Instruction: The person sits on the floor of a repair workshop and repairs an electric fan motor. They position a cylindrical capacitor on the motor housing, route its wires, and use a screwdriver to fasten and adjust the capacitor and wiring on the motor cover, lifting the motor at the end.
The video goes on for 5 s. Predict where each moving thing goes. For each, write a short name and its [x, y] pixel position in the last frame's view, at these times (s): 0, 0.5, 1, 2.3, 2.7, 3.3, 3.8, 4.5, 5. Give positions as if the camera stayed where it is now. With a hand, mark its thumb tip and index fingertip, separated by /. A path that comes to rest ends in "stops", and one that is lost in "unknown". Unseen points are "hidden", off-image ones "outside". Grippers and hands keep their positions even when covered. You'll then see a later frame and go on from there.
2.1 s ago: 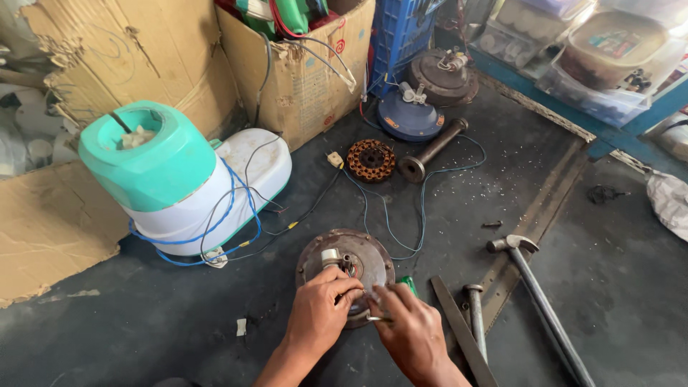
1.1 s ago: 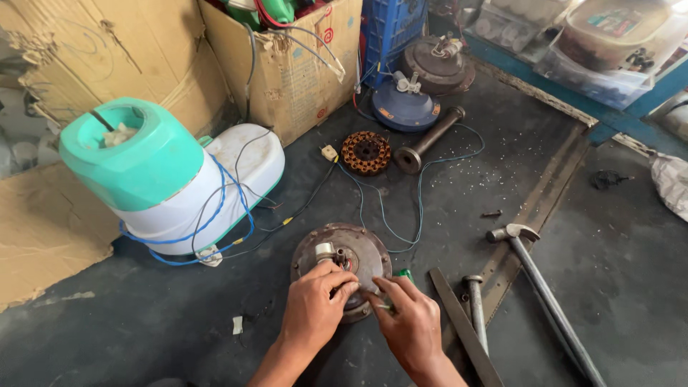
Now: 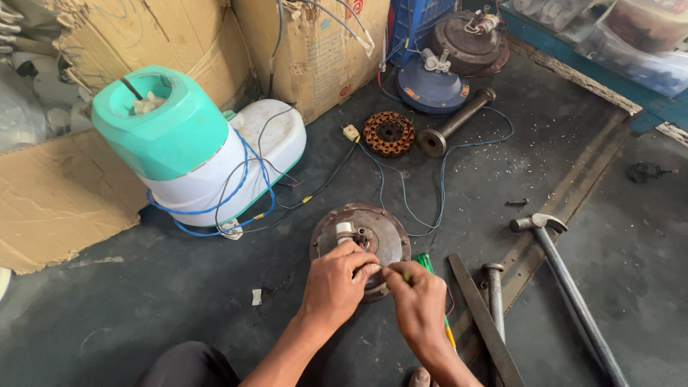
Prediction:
yellow screwdriver: [409, 279] [421, 282] [407, 292] [423, 275] [410, 274] [400, 267] [407, 265] hidden hidden
left hand: [376, 267]/[375, 260] [374, 264]/[371, 258] [375, 266]/[374, 260] [373, 263]/[371, 259] [373, 265]/[372, 259] [368, 267]/[366, 260] [363, 266]/[359, 260] [351, 259]/[348, 254] [352, 260]/[347, 253]
right hand: [392, 271]/[390, 273] [395, 274]/[399, 269] [394, 269]/[388, 274] [391, 272]/[390, 269] [388, 270]/[389, 268] [385, 268]/[379, 272] [387, 269]/[382, 267] [430, 339]/[423, 306] unknown

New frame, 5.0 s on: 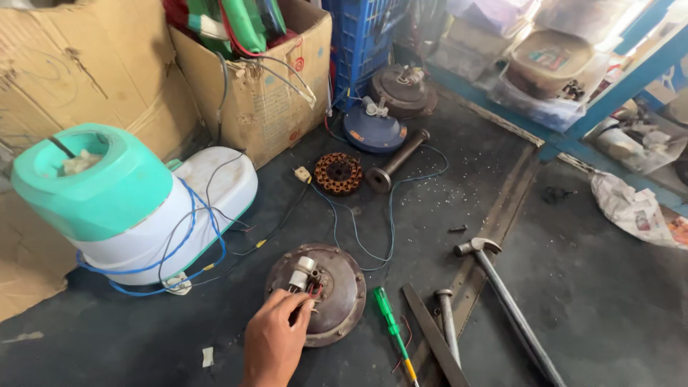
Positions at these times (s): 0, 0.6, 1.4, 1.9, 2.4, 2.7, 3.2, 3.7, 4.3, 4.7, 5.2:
yellow screwdriver: hidden [358, 339] [352, 310] [356, 307] [353, 306] [348, 302] [357, 308] [354, 304] [350, 302] stops

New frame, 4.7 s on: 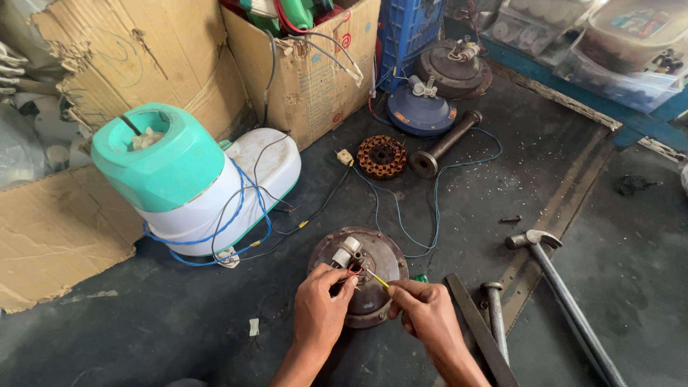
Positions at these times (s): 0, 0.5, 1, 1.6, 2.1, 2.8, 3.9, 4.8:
right hand: [390, 291]/[386, 285] [391, 293]/[392, 287] [388, 295]/[391, 283] [374, 280]/[375, 263] [375, 282]/[371, 263] [374, 284]/[370, 266] [372, 288]/[370, 268] [373, 290]/[371, 269]

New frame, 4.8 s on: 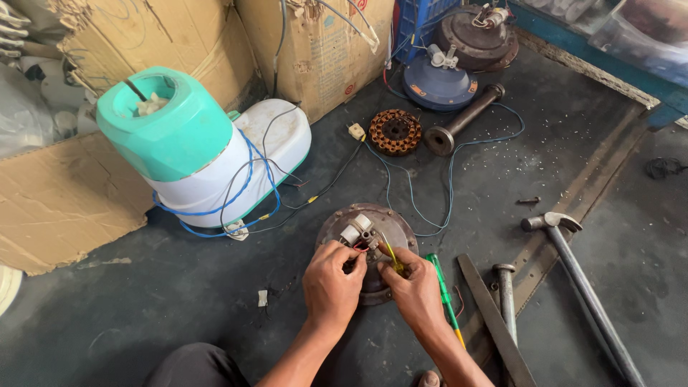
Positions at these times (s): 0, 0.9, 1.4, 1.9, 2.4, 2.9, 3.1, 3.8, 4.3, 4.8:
yellow screwdriver: [396, 263] [404, 276] [400, 278] [405, 269] [405, 271] [402, 266] stops
right hand: [382, 267]/[381, 247] [403, 281]/[404, 270] [409, 275]/[395, 273] [410, 265]/[400, 268] [409, 264]/[401, 270] [406, 264]/[399, 270] [398, 274]/[402, 261] [397, 267]/[399, 261] stops

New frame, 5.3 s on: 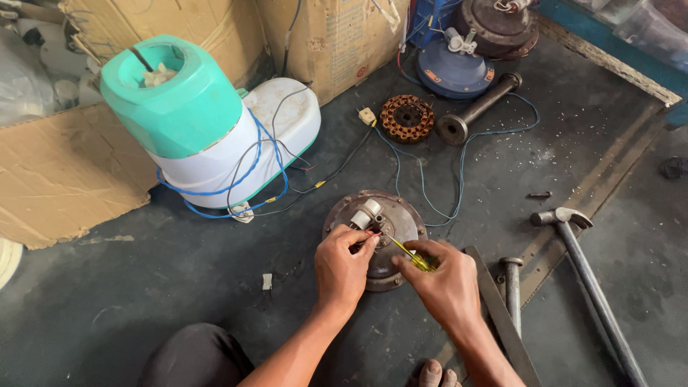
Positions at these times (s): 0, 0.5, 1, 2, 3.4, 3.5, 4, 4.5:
yellow screwdriver: [414, 258] [406, 267] [410, 265] [412, 262] [396, 250] [398, 246] [413, 231] [410, 240]
right hand: [403, 259]/[411, 245] [397, 267]/[405, 249] [402, 265]/[409, 250] [404, 266]/[411, 250] [390, 253]/[392, 243] [392, 249]/[395, 250] [402, 233]/[393, 230] [397, 238]/[389, 233]

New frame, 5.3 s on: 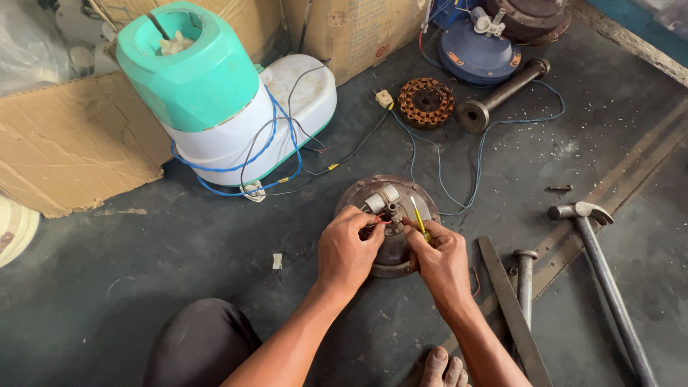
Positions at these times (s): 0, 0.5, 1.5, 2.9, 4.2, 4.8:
brown fan motor with capacitor: [387, 226] [387, 226] [391, 224] [410, 202] [407, 206] [411, 208]
yellow screwdriver: [423, 229] [421, 231] [447, 245] [478, 209] [456, 193] [469, 198]
left hand: [383, 224]/[377, 220] [387, 227]/[382, 224] [344, 205]/[339, 202] [372, 179]/[371, 183] [357, 179]/[360, 203] [364, 180]/[361, 203]
right hand: [408, 229]/[401, 221] [407, 231]/[399, 222] [436, 239]/[435, 226] [464, 201]/[452, 197] [462, 195]/[466, 189] [476, 197]/[479, 193]

